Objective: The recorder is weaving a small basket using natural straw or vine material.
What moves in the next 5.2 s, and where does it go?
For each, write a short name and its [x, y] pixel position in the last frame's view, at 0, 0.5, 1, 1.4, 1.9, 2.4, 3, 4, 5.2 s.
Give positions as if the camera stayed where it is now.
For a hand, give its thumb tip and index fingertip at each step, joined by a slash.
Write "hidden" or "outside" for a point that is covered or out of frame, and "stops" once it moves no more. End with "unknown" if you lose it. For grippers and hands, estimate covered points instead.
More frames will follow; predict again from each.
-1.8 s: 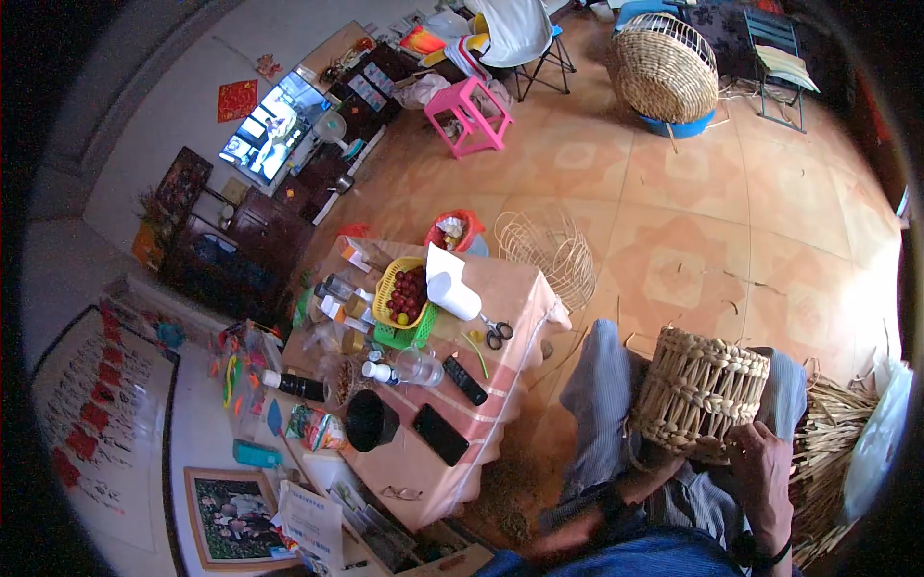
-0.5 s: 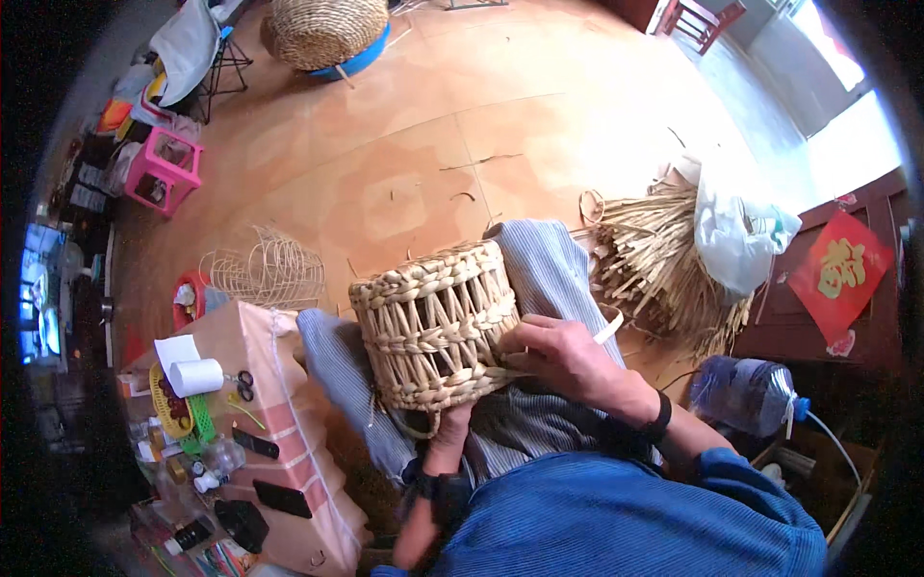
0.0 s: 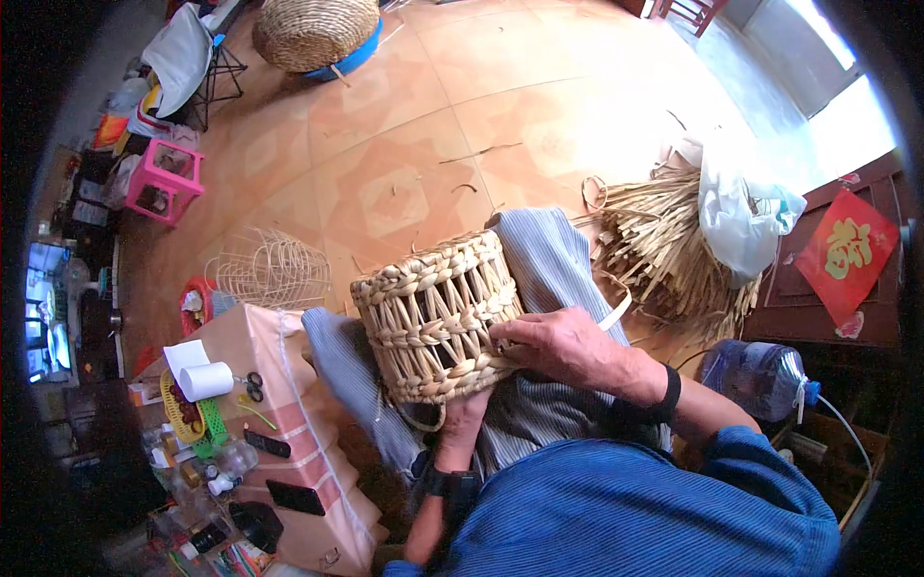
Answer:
straw weaving strand: [615, 313] [621, 309] [618, 306] [624, 309] hidden hidden hidden [545, 372] [600, 300]
left hand: [487, 375]/[491, 353] [486, 383]/[466, 339] [496, 369]/[462, 334] [497, 369]/[468, 338] [499, 354]/[465, 328] [493, 352]/[481, 321] [493, 345]/[482, 323] [483, 361]/[484, 339] [466, 396]/[460, 355]
right hand: [512, 357]/[498, 338] [513, 354]/[510, 336] [505, 351]/[515, 340] [506, 353]/[519, 342] [519, 340]/[533, 339] [532, 337]/[530, 333] [524, 355]/[531, 344] [592, 399]/[602, 392] [506, 360]/[522, 342]

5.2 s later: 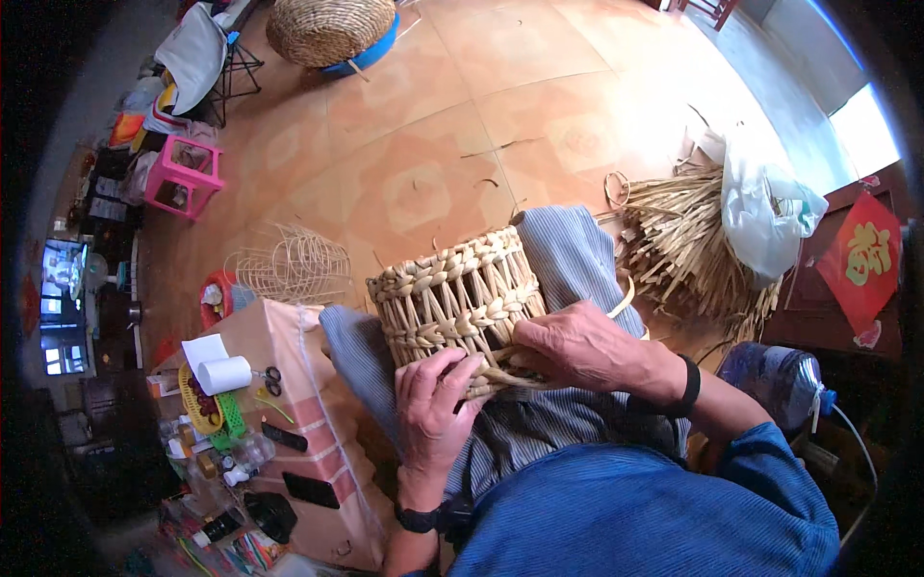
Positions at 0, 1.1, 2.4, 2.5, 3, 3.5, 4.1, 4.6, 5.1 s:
small woven straw basket: [456, 310] [462, 304] [452, 309] [447, 313] [454, 319] [457, 317] [470, 312] [473, 302] [474, 302]
straw weaving strand: [621, 303] [596, 318] [591, 248] [582, 250] [596, 283] [602, 305] [616, 296] [583, 343] [552, 384]
left hand: [484, 395]/[478, 356] [499, 402]/[493, 360] [488, 386]/[491, 349] [492, 386]/[490, 356] [485, 449]/[497, 444] [471, 361]/[480, 328] [518, 349]/[504, 315] [501, 356]/[498, 335] [501, 351]/[502, 328]
right hand: [524, 361]/[541, 344] [540, 401]/[551, 371] [510, 320]/[512, 310] [500, 331]/[497, 317] [513, 350]/[507, 334] [517, 352]/[503, 337] [527, 349]/[520, 332] [544, 326]/[541, 312] [539, 341]/[535, 324]

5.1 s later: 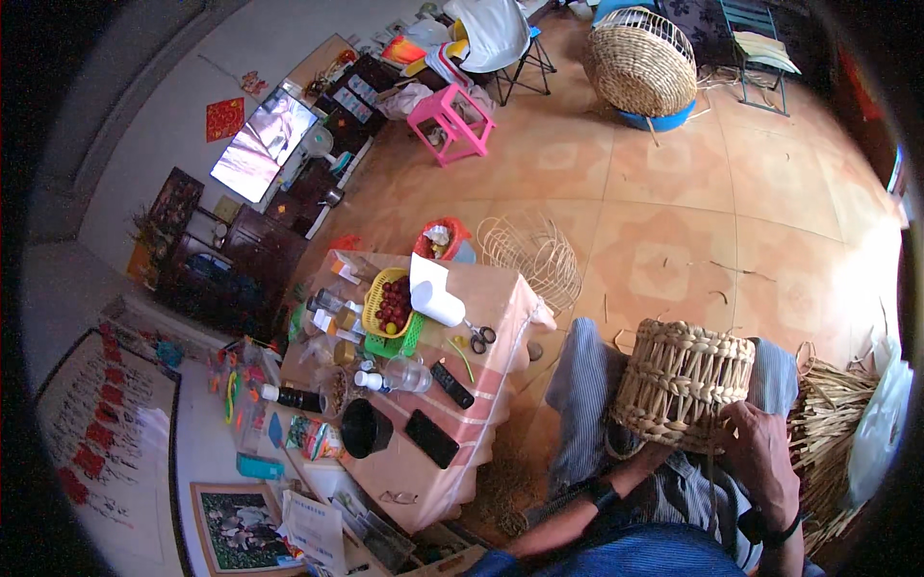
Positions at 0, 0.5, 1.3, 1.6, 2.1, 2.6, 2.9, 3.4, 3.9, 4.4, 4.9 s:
straw weaving strand: [712, 473] [724, 485] hidden hidden [774, 472] [773, 471] [780, 469] [787, 462] [746, 468] [702, 471] [698, 459]
left hand: [664, 437]/[675, 420] [658, 442]/[667, 418] [660, 451]/[663, 416] [652, 458]/[652, 418] [656, 458]/[653, 411] [682, 428]/[668, 394] [680, 428]/[670, 394] [679, 434]/[661, 395] [680, 435]/[679, 419] [682, 458]/[680, 429] [664, 425]/[668, 411]
right hand: [724, 436]/[730, 423] [716, 431]/[720, 421] [718, 432]/[727, 429] [721, 451]/[731, 447] [703, 437]/[711, 422] [701, 439]/[708, 415] [705, 444]/[708, 421] [704, 450]/[710, 429] [712, 463]/[717, 448] [712, 476]/[715, 465] [703, 474]/[698, 479]

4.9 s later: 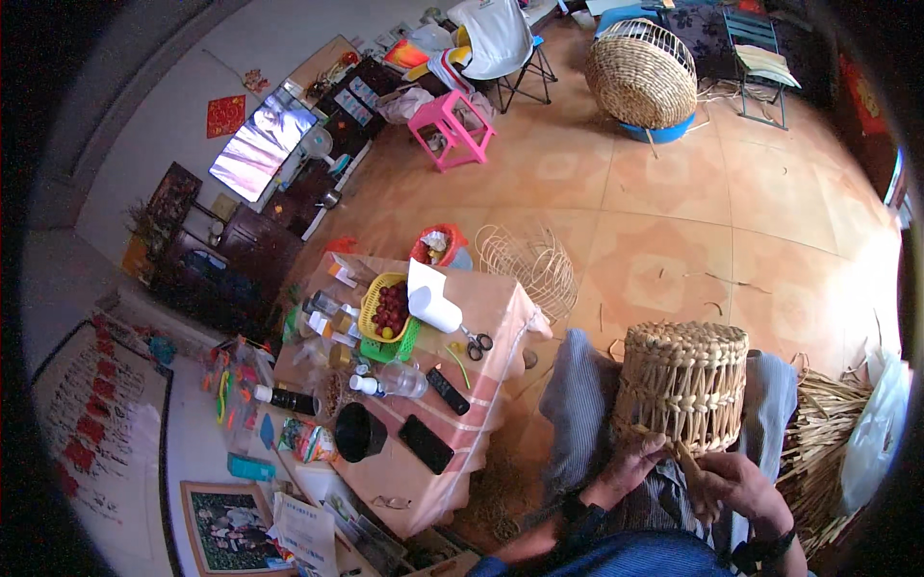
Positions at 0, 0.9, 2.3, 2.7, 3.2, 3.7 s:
straw weaving strand: [692, 469] [758, 454] [696, 440] [728, 442] [762, 443] [758, 441]
left hand: [658, 435]/[663, 420] [641, 433]/[643, 407] [678, 450]/[672, 416] [685, 434]/[683, 413] [684, 425]/[666, 404] [679, 443]/[675, 410]
right hand: [695, 483]/[691, 488] [830, 454]/[856, 465] [704, 449]/[691, 443] [707, 420]/[717, 420] [693, 425]/[698, 401] [679, 441]/[678, 421]

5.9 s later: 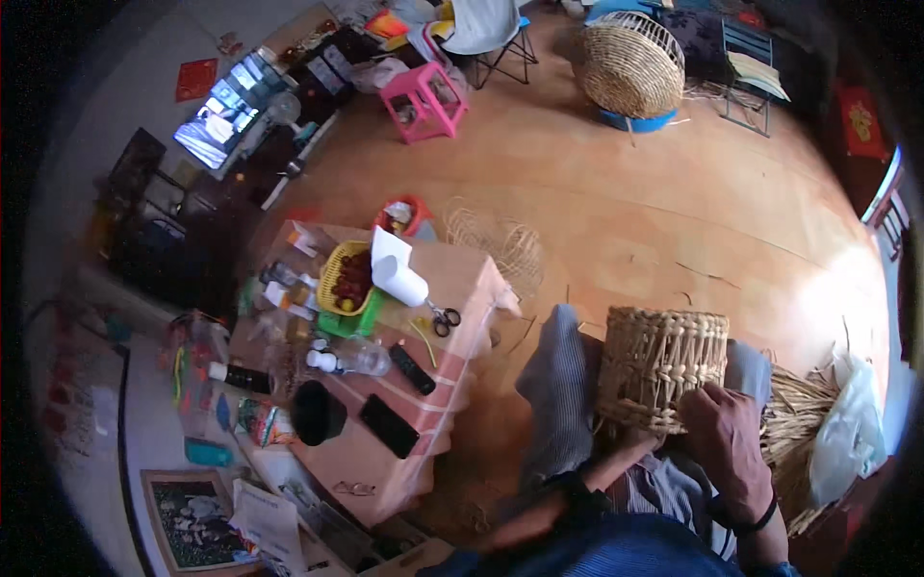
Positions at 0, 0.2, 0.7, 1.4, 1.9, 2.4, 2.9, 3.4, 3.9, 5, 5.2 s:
straw weaving strand: hidden hidden [753, 432] [756, 434] [762, 445] [768, 455] [747, 455] [726, 454] [705, 453] [694, 424] [692, 418]
left hand: [659, 430]/[659, 427] [657, 428]/[659, 422] [657, 432]/[659, 425] [650, 420]/[656, 413] [639, 441]/[636, 446] [630, 452]/[639, 431] [643, 411]/[648, 403] [656, 406]/[656, 397] [652, 407]/[656, 404] [651, 415]/[661, 412] [665, 409]/[669, 406]
right hand: [689, 414]/[697, 414] [679, 407]/[688, 409] [674, 416]/[681, 412] [678, 405]/[685, 392] [694, 406]/[699, 395] [687, 444]/[686, 434] [674, 423]/[681, 406] [689, 414]/[691, 392] [680, 417]/[689, 403] [672, 444]/[677, 434] [688, 456]/[693, 447]

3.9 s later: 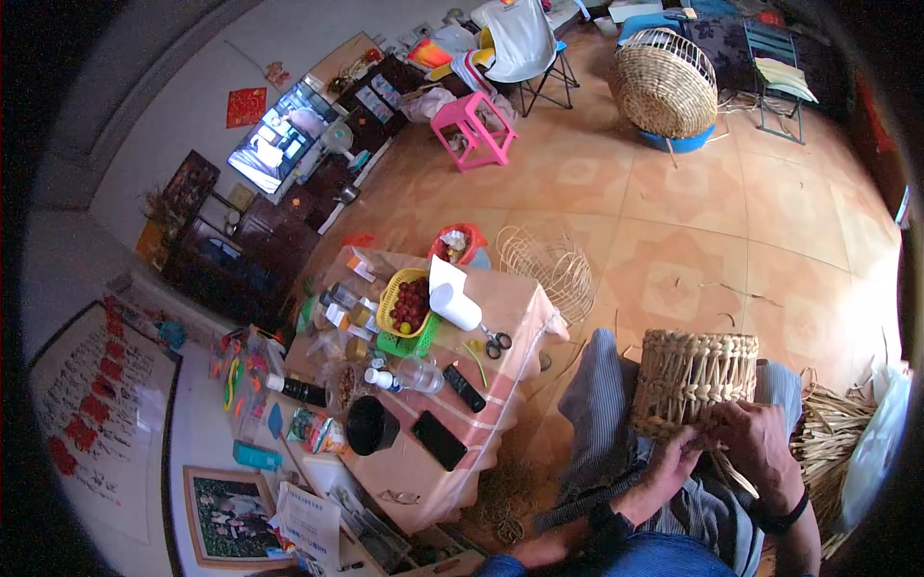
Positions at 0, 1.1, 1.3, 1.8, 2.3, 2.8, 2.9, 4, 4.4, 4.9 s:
straw weaving strand: [733, 473] [723, 444] [721, 438] [754, 449] [757, 432] [758, 428] [792, 424] [787, 430] [758, 433] [761, 435]
left hand: [689, 428]/[694, 425] [686, 435]/[697, 432] [699, 430]/[704, 427] [691, 432]/[695, 427] [660, 422]/[670, 408] [679, 445]/[672, 405] [677, 443]/[671, 403] [678, 464]/[681, 425] [685, 453]/[685, 422] [683, 435]/[683, 411]
right hand: [712, 437]/[721, 423] [701, 463]/[706, 453] [714, 476]/[721, 466] [776, 516]/[778, 515] [786, 439]/[794, 419] [726, 441]/[746, 410] [717, 438]/[730, 422] [723, 454]/[727, 431] [696, 469]/[708, 457] [702, 462]/[695, 468]

